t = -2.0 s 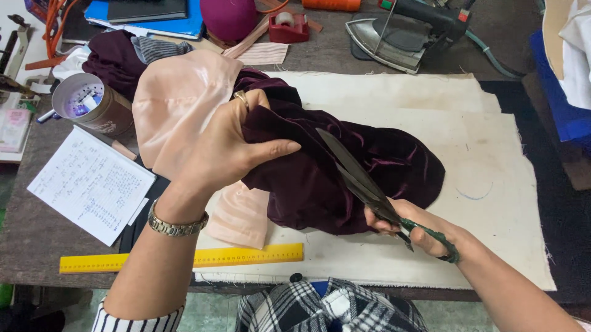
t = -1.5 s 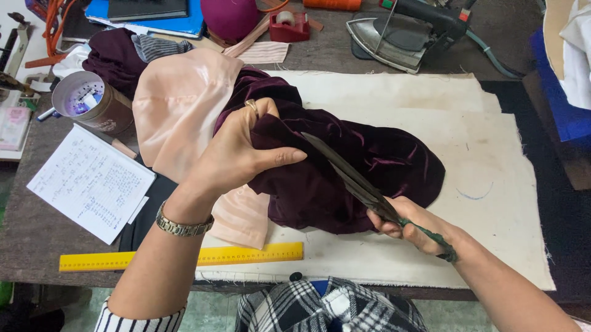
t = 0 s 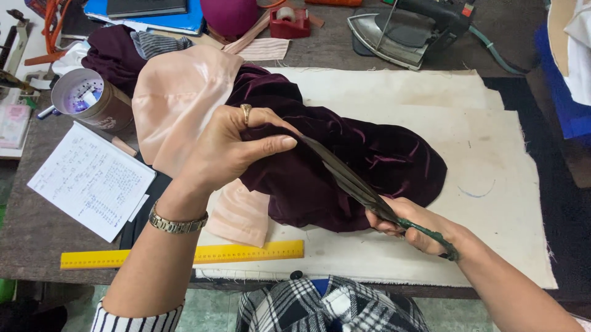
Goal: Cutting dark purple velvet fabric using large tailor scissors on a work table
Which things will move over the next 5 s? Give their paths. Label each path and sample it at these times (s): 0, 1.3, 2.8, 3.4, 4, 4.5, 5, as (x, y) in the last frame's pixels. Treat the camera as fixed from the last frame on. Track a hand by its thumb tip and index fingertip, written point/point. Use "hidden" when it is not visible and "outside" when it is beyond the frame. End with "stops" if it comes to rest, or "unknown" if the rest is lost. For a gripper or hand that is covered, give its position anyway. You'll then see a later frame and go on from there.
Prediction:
large tailor scissors with green-wrapped handles: (379, 205) (376, 203) (407, 182) (423, 180) (443, 209) (388, 199) (394, 202)
dark purple velvet fabric: (321, 170) (318, 170) (323, 159) (331, 154) (296, 145) (291, 177) (291, 182)
left hand: (300, 146)/(300, 136) (297, 159)/(292, 148) (286, 167)/(271, 156) (300, 147)/(294, 137) outside (284, 114)/(285, 102) (288, 134)/(292, 126)
right hand: (415, 242)/(374, 230) (413, 238)/(370, 226) (442, 200)/(396, 208) (465, 206)/(403, 204) (493, 244)/(423, 238) (407, 213)/(382, 220) (415, 219)/(389, 226)

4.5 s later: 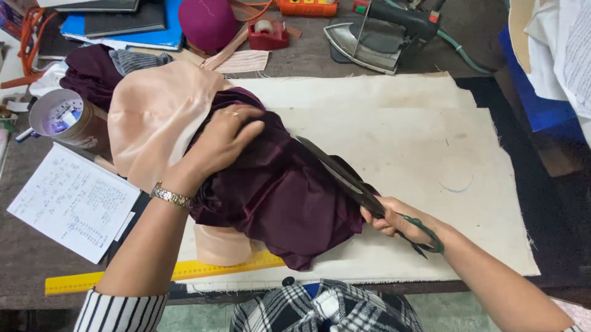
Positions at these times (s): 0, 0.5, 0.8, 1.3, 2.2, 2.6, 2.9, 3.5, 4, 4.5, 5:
large tailor scissors with green-wrapped handles: (370, 200) (375, 202) (374, 206) (370, 207) (364, 194) (363, 195) (360, 194) (373, 196) (367, 191) stops
left hand: (264, 123)/(265, 112) (268, 143)/(272, 135) (252, 116)/(253, 138) (283, 144)/(256, 132) (296, 153)/(265, 139) (300, 155)/(273, 140) (303, 164)/(289, 150) (223, 110)/(241, 117) (280, 131)/(238, 121) (275, 132)/(240, 122) (287, 160)/(276, 147)
right hand: (387, 212)/(367, 221) (395, 218)/(373, 226) (395, 225)/(371, 229) (398, 228)/(350, 219) (390, 223)/(356, 218) (388, 223)/(361, 219) (392, 224)/(353, 217) (406, 224)/(367, 220) (397, 216)/(353, 214) (388, 220)/(374, 220) (397, 220)/(349, 211)

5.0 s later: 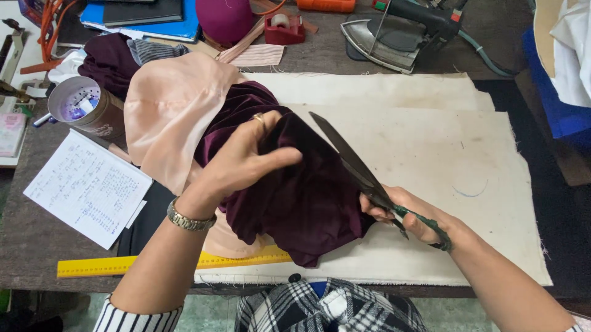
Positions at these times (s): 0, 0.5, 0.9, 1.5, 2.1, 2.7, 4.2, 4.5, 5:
left hand: (303, 156)/(292, 142) (236, 121)/(245, 125) (283, 122)/(246, 108) (275, 111)/(249, 96) (281, 121)/(237, 111) (296, 134)/(255, 116) (306, 139)/(277, 120) (316, 157)/(302, 132) (274, 157)/(274, 151)
right hand: (413, 222)/(361, 211) (422, 224)/(373, 216) (417, 224)/(367, 215) (417, 226)/(384, 218) (418, 221)/(377, 221) (416, 227)/(375, 222) (402, 214)/(369, 216) (402, 212)/(360, 213) (417, 219)/(374, 212)

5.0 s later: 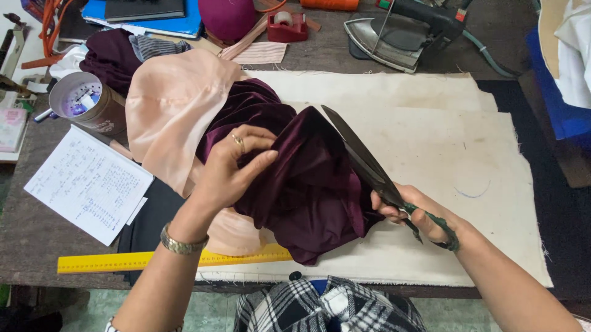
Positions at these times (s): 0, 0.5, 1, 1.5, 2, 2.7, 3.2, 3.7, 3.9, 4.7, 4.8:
large tailor scissors with green-wrapped handles: (388, 188) (386, 192) (390, 190) (403, 212) (383, 195) (388, 193) (378, 191) (410, 183) (408, 184) (415, 209) (406, 200)
dark purple velvet fabric: (297, 177) (297, 179) (298, 176) (293, 166) (303, 171) (303, 174) (297, 180) (311, 166) (313, 166) (272, 162) (287, 181)
left hand: (277, 155)/(277, 149) (274, 146)/(279, 125) (279, 185)/(262, 191) (206, 137)/(184, 105) (300, 125)/(277, 108) (300, 127)/(283, 109) (321, 159)/(308, 148) (283, 168)/(272, 160) (286, 188)/(280, 188) (199, 62)/outside (192, 106)/(235, 58)
right hand: (420, 218)/(377, 211) (420, 225)/(376, 215) (425, 223)/(377, 212) (445, 251)/(392, 238) (421, 222)/(362, 216) (417, 217)/(388, 220) (417, 212)/(361, 214) (457, 217)/(386, 198) (458, 217)/(384, 197) (474, 252)/(385, 230) (450, 233)/(381, 220)

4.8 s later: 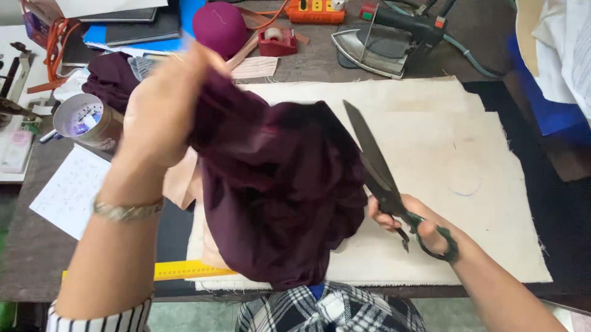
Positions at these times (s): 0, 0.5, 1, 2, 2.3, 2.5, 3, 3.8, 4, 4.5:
large tailor scissors with green-wrapped handles: (390, 196) (371, 198) (380, 203) (374, 194) (373, 195) (369, 197) (379, 197) (373, 196) stops
left hand: (185, 118)/(222, 72) (288, 154)/(298, 126) (253, 121)/(264, 128) (279, 135)/(262, 126) (284, 141)/(272, 128) (293, 161)/(285, 145) (261, 146)/(265, 153) (282, 132)/(241, 115) (286, 134)/(243, 116) (277, 130)/(235, 114)
right hand: (429, 224)/(369, 218) (404, 225)/(363, 221) (415, 233)/(369, 223) (408, 220)/(356, 213) (396, 217)/(373, 221) (404, 218)/(356, 221) (418, 226)/(365, 217) (406, 222)/(354, 216) (405, 220)/(348, 209) (394, 220)/(373, 219)

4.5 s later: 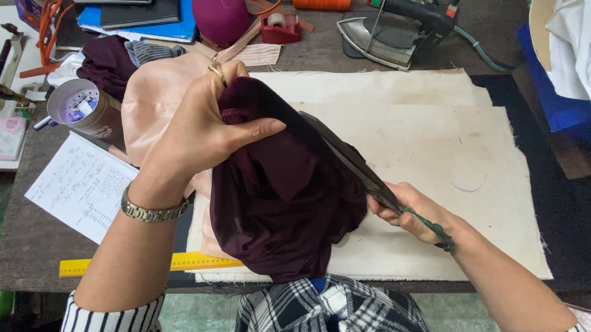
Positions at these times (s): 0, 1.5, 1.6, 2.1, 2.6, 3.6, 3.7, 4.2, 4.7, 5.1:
large tailor scissors with green-wrapped handles: (380, 190) (376, 198) (375, 196) (376, 197) (380, 196) (374, 199) stops
left hand: (286, 124)/(241, 107) (294, 145)/(275, 129) (298, 149)/(267, 134) (298, 152)/(263, 138) (257, 122)/(259, 126) (293, 147)/(294, 137) (290, 144)/(291, 136) (282, 138)/(283, 132) (285, 141)/(286, 135) (281, 139)/(282, 132)
right hand: (405, 220)/(380, 217) (415, 226)/(359, 220) (413, 223)/(356, 218) (407, 217)/(377, 225) (404, 223)/(374, 221) (407, 230)/(367, 225) stops

